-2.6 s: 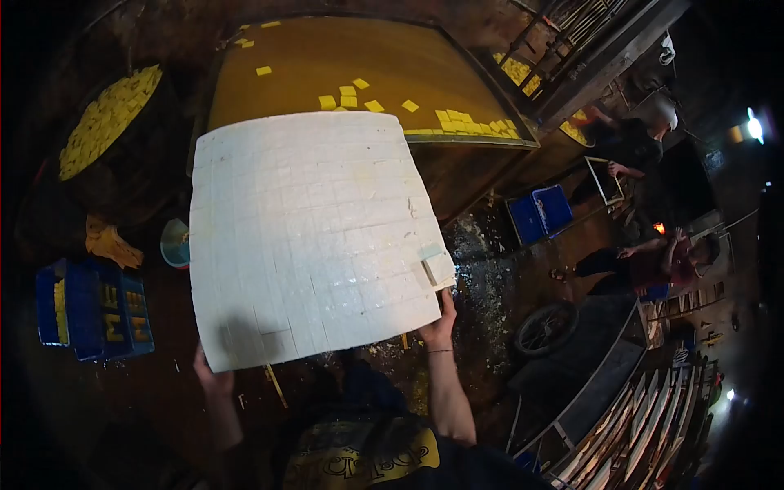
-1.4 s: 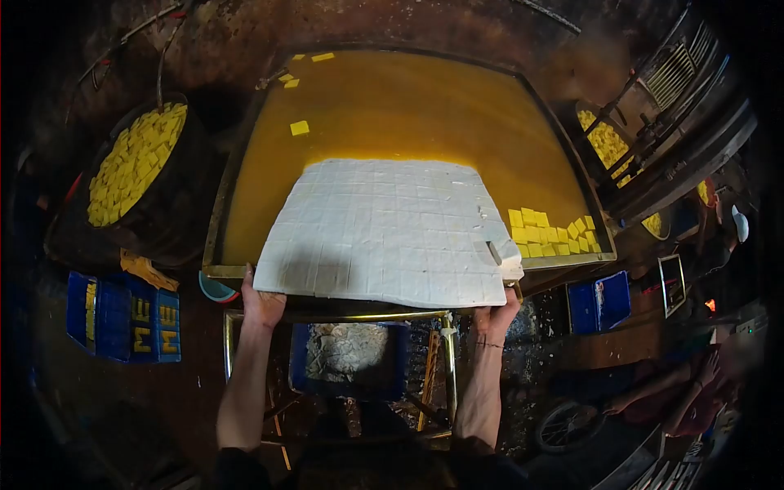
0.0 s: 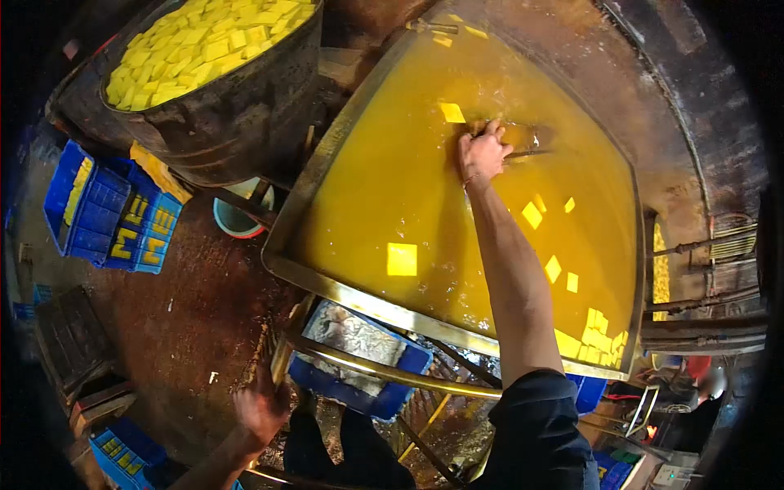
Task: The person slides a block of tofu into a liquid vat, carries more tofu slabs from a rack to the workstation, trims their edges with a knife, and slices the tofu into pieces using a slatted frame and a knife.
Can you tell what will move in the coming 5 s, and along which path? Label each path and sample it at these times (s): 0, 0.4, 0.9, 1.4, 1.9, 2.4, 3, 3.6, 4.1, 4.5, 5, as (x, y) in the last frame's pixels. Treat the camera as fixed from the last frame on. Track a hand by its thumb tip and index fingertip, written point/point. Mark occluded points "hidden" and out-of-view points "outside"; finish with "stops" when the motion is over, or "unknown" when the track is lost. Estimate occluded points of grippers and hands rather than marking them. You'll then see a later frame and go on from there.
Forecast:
wet wooden board with two battens: (512, 140) (478, 84) (695, 228) outside outside (441, 417) (436, 390) (473, 489) outside outside hidden
left hand: (280, 385)/(264, 360) (281, 381)/(261, 360) (335, 388)/(293, 359) outside/(522, 488) outside outside outside outside outside outside unknown
right hand: (466, 135)/(499, 117) (421, 108)/(446, 68) (670, 135)/(672, 79) outside outside (492, 438)/(480, 433) (430, 444)/(431, 439) (555, 441)/(547, 425) outside unknown

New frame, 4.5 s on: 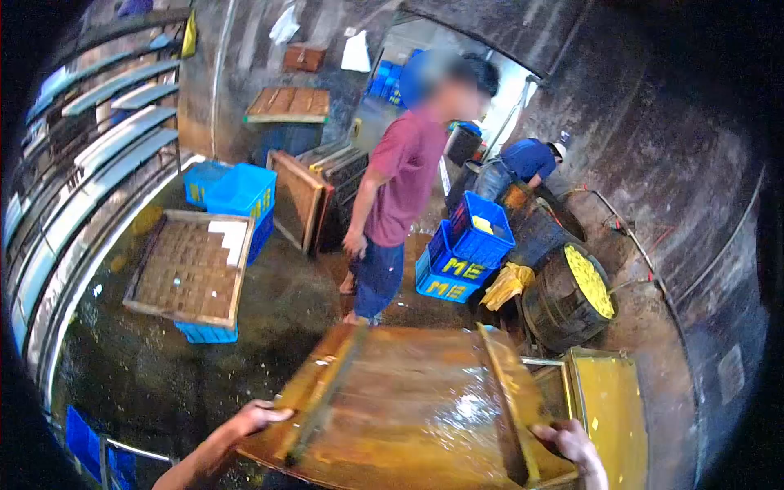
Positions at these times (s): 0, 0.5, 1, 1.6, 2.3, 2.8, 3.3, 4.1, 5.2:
wet wooden board with two battens: (410, 404) (170, 296) (89, 286) hidden hidden hidden hidden hidden hidden
left hand: (291, 408)/(294, 409) (119, 339)/(126, 337) (56, 345)/(56, 343) unknown
right hand: (536, 426)/(539, 434) (302, 278)/(301, 271) (147, 226)/(145, 223) (43, 192)/(43, 189) unknown

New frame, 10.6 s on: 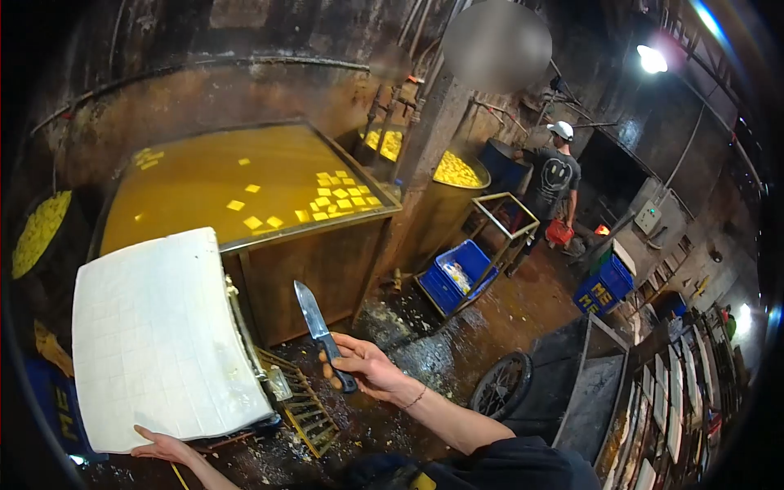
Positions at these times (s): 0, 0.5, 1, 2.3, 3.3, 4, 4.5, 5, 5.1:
black-handled knife: (321, 333) (222, 328) (132, 418) (179, 456) (323, 418) (265, 283) (223, 236) (226, 256) (230, 272)
left hand: (134, 424)/(132, 452) (144, 427)/(136, 454) (150, 451)/(142, 462) (131, 452)/(132, 452) (204, 457)/(200, 444) (217, 299)/(207, 271) (207, 241)/(206, 229) (231, 242)/(221, 241) (229, 253)/(221, 251)
right hand: (335, 358)/(320, 337) (248, 345)/(236, 326) (153, 431)/(141, 418) (186, 458)/(176, 452) (341, 420)/(334, 412) (269, 294)/(265, 285) (223, 251)/(229, 241) (224, 271)/(232, 256) (229, 288)/(236, 272)

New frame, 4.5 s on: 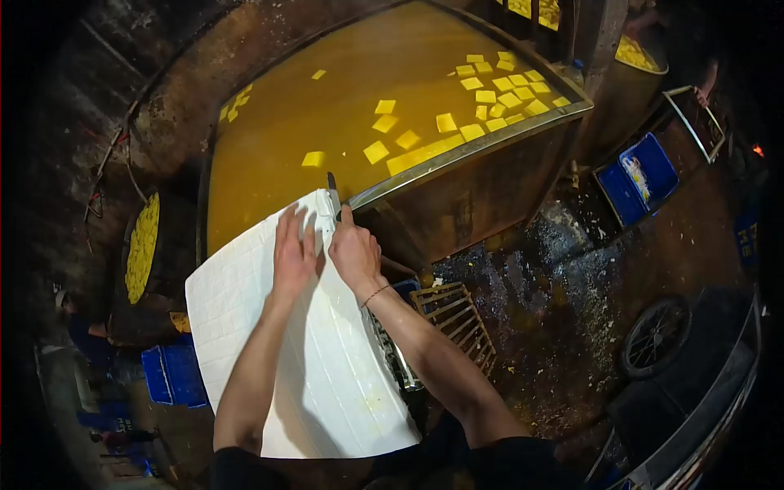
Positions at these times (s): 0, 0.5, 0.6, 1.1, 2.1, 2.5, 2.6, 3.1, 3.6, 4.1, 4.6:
black-handled knife: (337, 206) (347, 238) (356, 265) (418, 426) (287, 454) (234, 455) (214, 401) (179, 314) (185, 330) (211, 411) (263, 479)
thin strip of tofu trimming: hidden hidden hidden hidden hidden hidden hidden hidden (190, 308) (209, 385) (284, 463)
left hand: (311, 227)/(305, 208) (350, 207)/(337, 207) (353, 225)/(340, 223) (401, 366)/(393, 361) unknown
right hand: (340, 229)/(348, 207) (347, 263)/(355, 234) (358, 290)/(365, 260) (422, 437)/(426, 410) unknown

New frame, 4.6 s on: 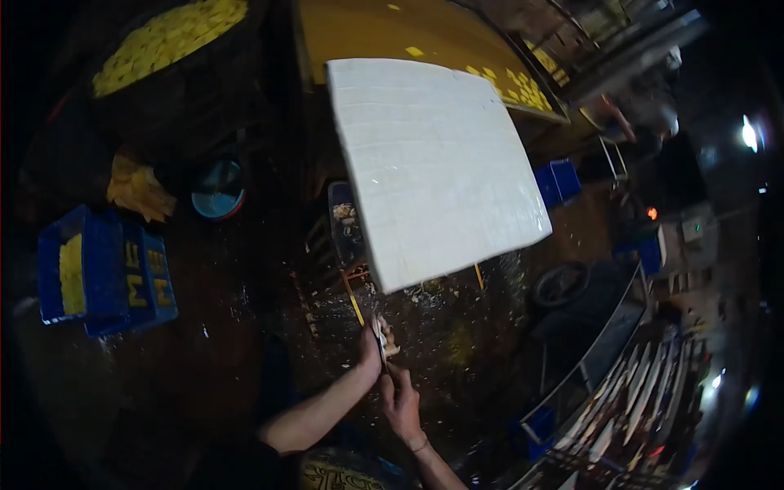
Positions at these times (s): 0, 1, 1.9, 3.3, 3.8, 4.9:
black-handled knife: (386, 358) (489, 323) (611, 179) (549, 196) (550, 196) (561, 191)
yellow slatted cutting frame: (479, 277) (479, 277) (492, 171) (482, 160) (494, 157) (474, 171)
left hand: (375, 313)/(382, 323) (394, 301)/(375, 295) (450, 309)/(439, 306) (405, 188)/(391, 178) (424, 224)/(410, 213) (435, 288)/(418, 285)
right hand: (388, 377)/(392, 365) (483, 334)/(478, 323) (603, 181)/(594, 185) (545, 208)/(541, 202) (544, 208)/(540, 198) (554, 207)/(555, 194)

